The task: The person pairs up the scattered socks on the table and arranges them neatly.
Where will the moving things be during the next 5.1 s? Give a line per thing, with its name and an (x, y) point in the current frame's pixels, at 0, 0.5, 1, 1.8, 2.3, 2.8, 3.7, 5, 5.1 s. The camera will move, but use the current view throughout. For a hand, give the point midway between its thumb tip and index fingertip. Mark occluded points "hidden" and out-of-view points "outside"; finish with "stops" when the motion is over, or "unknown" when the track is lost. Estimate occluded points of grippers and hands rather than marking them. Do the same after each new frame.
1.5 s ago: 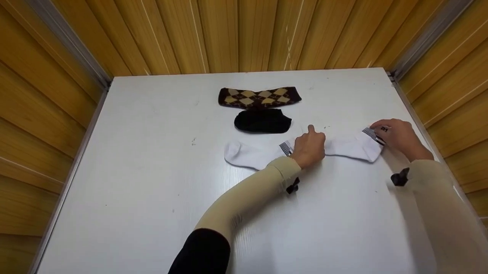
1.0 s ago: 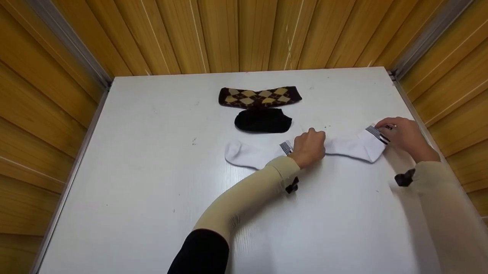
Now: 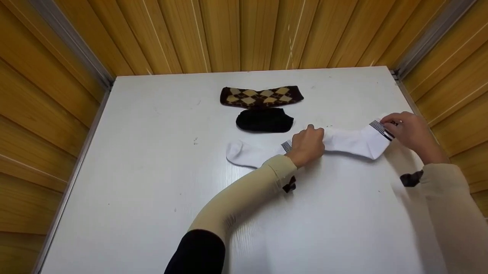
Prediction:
white sock with black-striped cuff: (355, 142) (355, 142) (353, 141) (347, 142) (341, 142) (333, 143) (317, 145) (293, 147) (290, 146)
left hand: (322, 143) (321, 142) (320, 142) (313, 143) (306, 145) (298, 145) (284, 146) (261, 148) (259, 148)
right hand: (387, 126) (388, 125) (386, 124) (382, 126) (375, 128) (367, 130) (353, 131) (328, 134) (326, 134)

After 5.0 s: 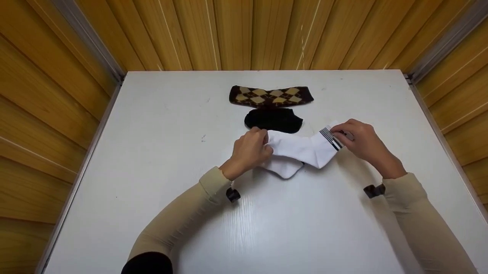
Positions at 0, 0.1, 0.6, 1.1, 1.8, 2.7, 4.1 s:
white sock with black-striped cuff: (301, 148) (298, 148) (286, 150) (276, 153) (271, 155) stops
left hand: (269, 148) (267, 148) (255, 149) (245, 152) (240, 154) (239, 156) (251, 157)
right hand: (338, 137) (336, 136) (324, 138) (314, 141) (308, 145) (306, 150) (307, 155)

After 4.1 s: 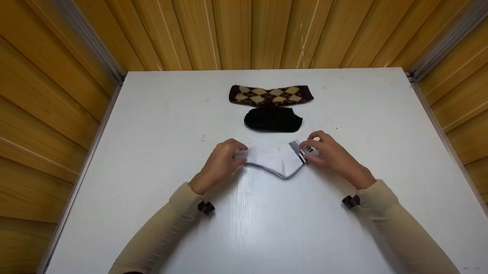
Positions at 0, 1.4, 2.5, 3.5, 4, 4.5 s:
white sock with black-striped cuff: (271, 158) (272, 157) (272, 151) (272, 143) stops
white sock with black-striped cuff: (272, 171) (274, 172) (272, 165) (272, 156) stops
left hand: (250, 157) (263, 168) (263, 164) (261, 154) stops
right hand: (307, 155) (304, 166) (304, 158) (303, 150) stops

